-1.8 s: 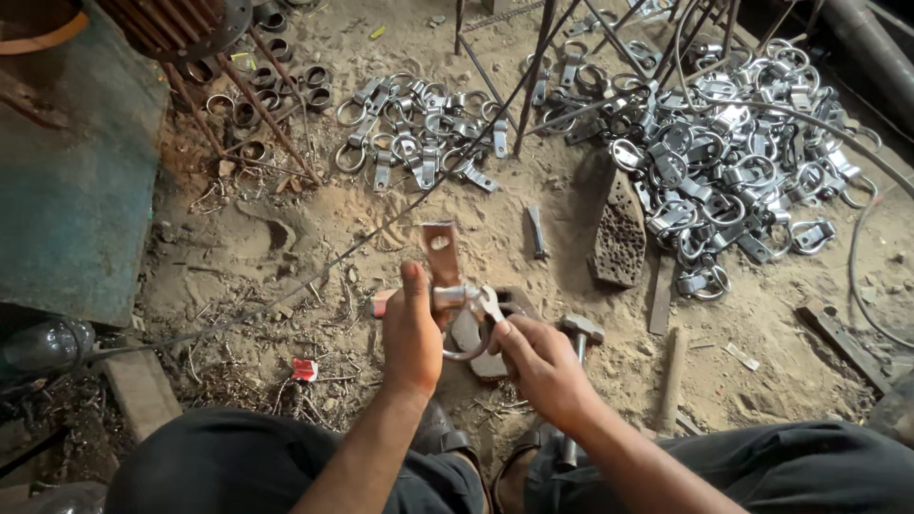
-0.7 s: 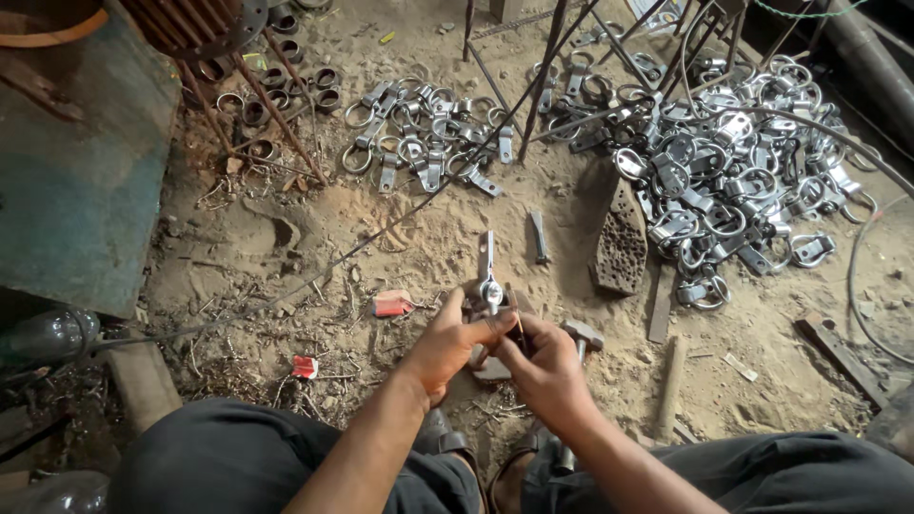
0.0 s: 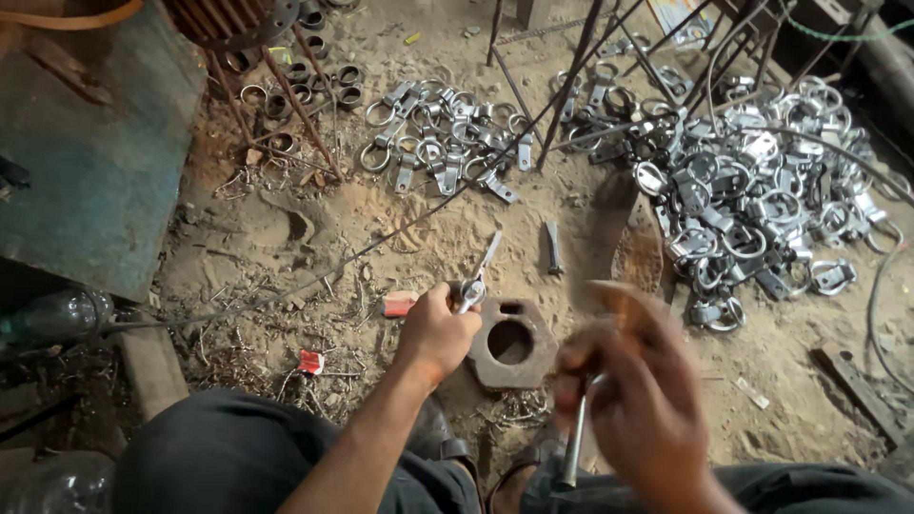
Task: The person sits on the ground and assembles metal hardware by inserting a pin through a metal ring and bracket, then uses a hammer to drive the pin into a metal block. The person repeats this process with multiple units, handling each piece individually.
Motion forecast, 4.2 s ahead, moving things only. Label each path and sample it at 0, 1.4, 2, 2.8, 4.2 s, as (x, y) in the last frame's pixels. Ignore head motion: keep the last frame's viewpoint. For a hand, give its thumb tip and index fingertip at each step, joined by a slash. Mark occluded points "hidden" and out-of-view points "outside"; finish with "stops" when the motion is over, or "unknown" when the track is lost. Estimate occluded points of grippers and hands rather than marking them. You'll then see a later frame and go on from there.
metal ring and bracket assembly: (473, 290) (511, 300) (491, 298) (522, 308) (495, 307)
small open-ended wrench: hidden (585, 318) (601, 314) (555, 327) (531, 336)
left hand: (473, 315)/(468, 306) (497, 335)/(500, 294) (485, 335)/(510, 300) (515, 345)/(525, 317) (477, 283)/(487, 308)
right hand: (610, 340)/(593, 305) (580, 346)/(574, 352) (583, 345)/(566, 351) (576, 359)/(564, 349) (553, 360)/(542, 339)

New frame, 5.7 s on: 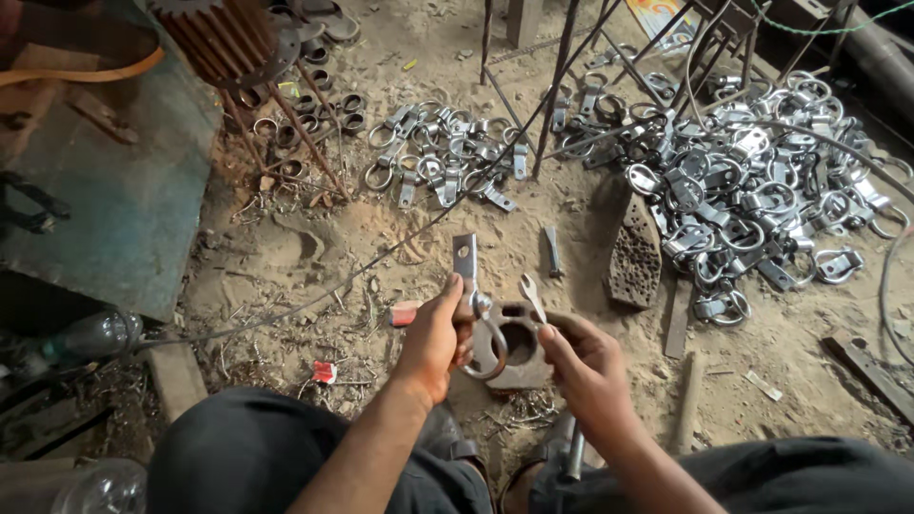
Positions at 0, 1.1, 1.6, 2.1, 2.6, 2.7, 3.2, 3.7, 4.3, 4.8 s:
metal ring and bracket assembly: (477, 307) (515, 291) (545, 340) (544, 370) (540, 405) (544, 408) (602, 332) (543, 279) (502, 265) (516, 272)
small open-ended wrench: (538, 308) (555, 280) (582, 327) (590, 358) (589, 389) (593, 390) (642, 316) (590, 261) (543, 278) (541, 285)
left hand: (452, 279)/(465, 316) (478, 263)/(516, 288) (519, 363)/(507, 342) outside outside outside (541, 367)/(524, 363) (561, 279)/(553, 276) (485, 236)/(496, 267) (496, 240)/(520, 269)
right hand: (546, 332)/(536, 321) (557, 312)/(560, 271) (568, 347)/(563, 338) (574, 367)/(567, 368) (574, 395)/(567, 393) (578, 399)/(572, 397) (649, 330)/(633, 332) (577, 290)/(564, 280) (555, 302)/(549, 278) (554, 308)/(548, 288)

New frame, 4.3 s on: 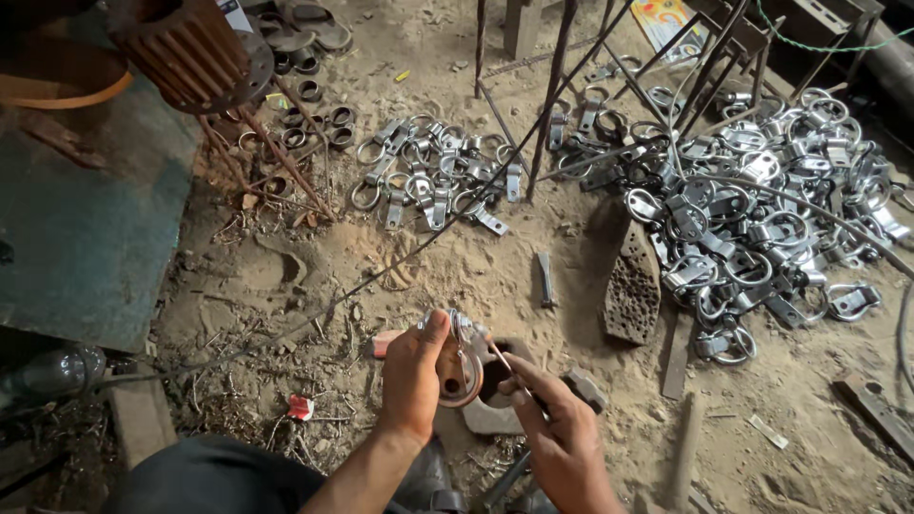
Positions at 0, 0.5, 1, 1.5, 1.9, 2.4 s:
metal ring and bracket assembly: (457, 350) (472, 360) (509, 385) (487, 402) stops
small open-ended wrench: (506, 366) (503, 372) (515, 387) (526, 400) (529, 401) (534, 403)
left hand: (437, 317)/(451, 349) (448, 324)/(479, 354) (524, 390)/(511, 367) (515, 504)/(513, 436) outside/(521, 486) outside/(511, 493)
right hand: (518, 397)/(513, 365) (516, 403)/(512, 374) (523, 401)/(507, 384) (496, 408)/(493, 409) stops

